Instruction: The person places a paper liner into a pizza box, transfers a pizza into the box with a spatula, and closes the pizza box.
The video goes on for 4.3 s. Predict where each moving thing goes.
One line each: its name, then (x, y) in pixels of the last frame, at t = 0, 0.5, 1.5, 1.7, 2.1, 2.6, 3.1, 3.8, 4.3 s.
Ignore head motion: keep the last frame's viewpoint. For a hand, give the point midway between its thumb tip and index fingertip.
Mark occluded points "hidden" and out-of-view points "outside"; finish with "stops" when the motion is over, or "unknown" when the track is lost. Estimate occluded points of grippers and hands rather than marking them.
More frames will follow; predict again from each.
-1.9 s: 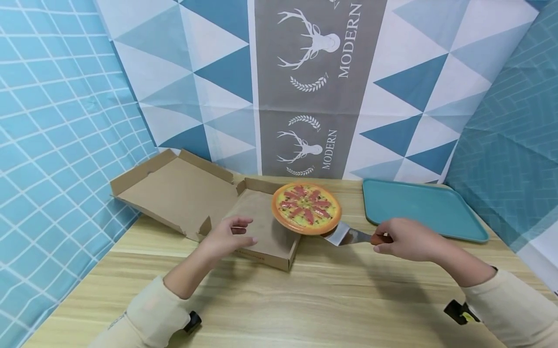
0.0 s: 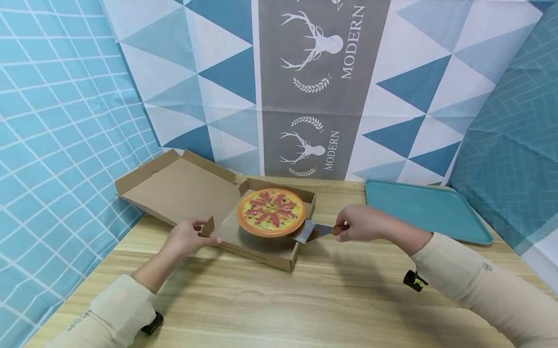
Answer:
metal spatula with wooden handle: (319, 231) (314, 228) (301, 223) (301, 222) (299, 225) (306, 225) (320, 223) (340, 220) (351, 225)
right hand: (336, 240) (331, 235) (320, 224) (319, 223) (318, 221) (329, 215) (343, 211) (369, 214) (379, 227)

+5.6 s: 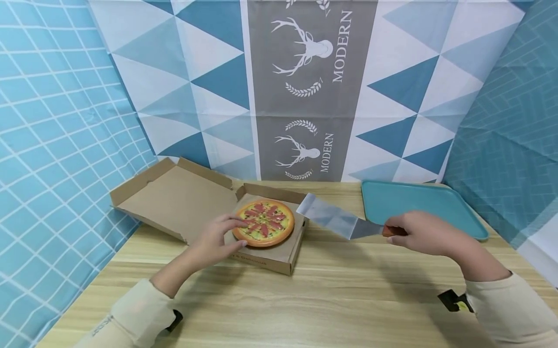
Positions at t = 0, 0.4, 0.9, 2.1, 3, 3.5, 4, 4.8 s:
metal spatula with wooden handle: (361, 228) (373, 222) (395, 218) (420, 216) (430, 215) (436, 216) (442, 218) (442, 218)
left hand: (241, 237) (256, 250) (262, 255) (262, 256) (261, 255) (261, 255) (260, 255) (254, 249)
right hand: (387, 243) (403, 239) (417, 236) (435, 232) (448, 230) unknown

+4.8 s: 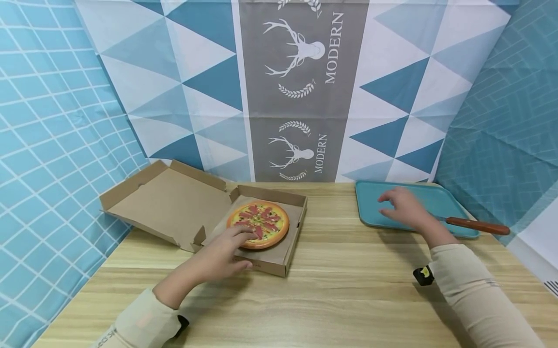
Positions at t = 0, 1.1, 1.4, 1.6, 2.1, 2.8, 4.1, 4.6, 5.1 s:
left hand: (249, 252) (241, 246) (237, 240) (228, 234) (207, 226) (174, 221) (138, 225) (136, 224) (143, 215)
right hand: (377, 207) (324, 208) (312, 201) (306, 199) (299, 200) stops

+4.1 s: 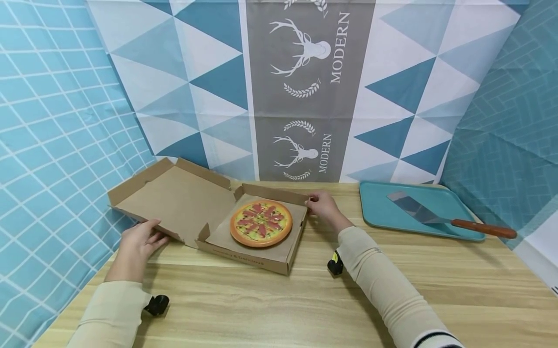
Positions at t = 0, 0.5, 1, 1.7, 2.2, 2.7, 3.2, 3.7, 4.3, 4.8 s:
toy pizza: (261, 223) (261, 223) (262, 224) (265, 229) (271, 232) (277, 233) (282, 233) (289, 235) (295, 239) (295, 240)
cardboard pizza box: (218, 215) (218, 212) (219, 209) (225, 208) (236, 207) (247, 205) (258, 204) (268, 204) (281, 204) (283, 204)
left hand: (144, 221) (143, 220) (150, 211) (166, 206) (177, 202) (192, 195) (203, 191) (217, 186) (229, 183) (229, 181)
right hand: (302, 199) (302, 200) (302, 204) (311, 210) (318, 216) (325, 223) (328, 228) (336, 236) (342, 248) (346, 244)

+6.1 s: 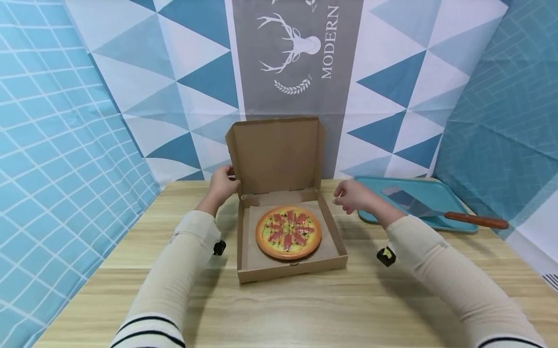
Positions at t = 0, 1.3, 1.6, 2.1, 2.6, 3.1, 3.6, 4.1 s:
toy pizza: (289, 232) (289, 232) (289, 232) (289, 232) (295, 217) stops
cardboard pizza box: (281, 198) (284, 198) (284, 197) (285, 197) (291, 187) (292, 190) (294, 193) (294, 195)
left hand: (233, 174) (236, 171) (237, 166) (240, 169) (244, 169) (246, 173) (246, 181) (246, 187)
right hand: (331, 200) (319, 168) (320, 166) (319, 165) (326, 162) (326, 165) (327, 173) (330, 178)

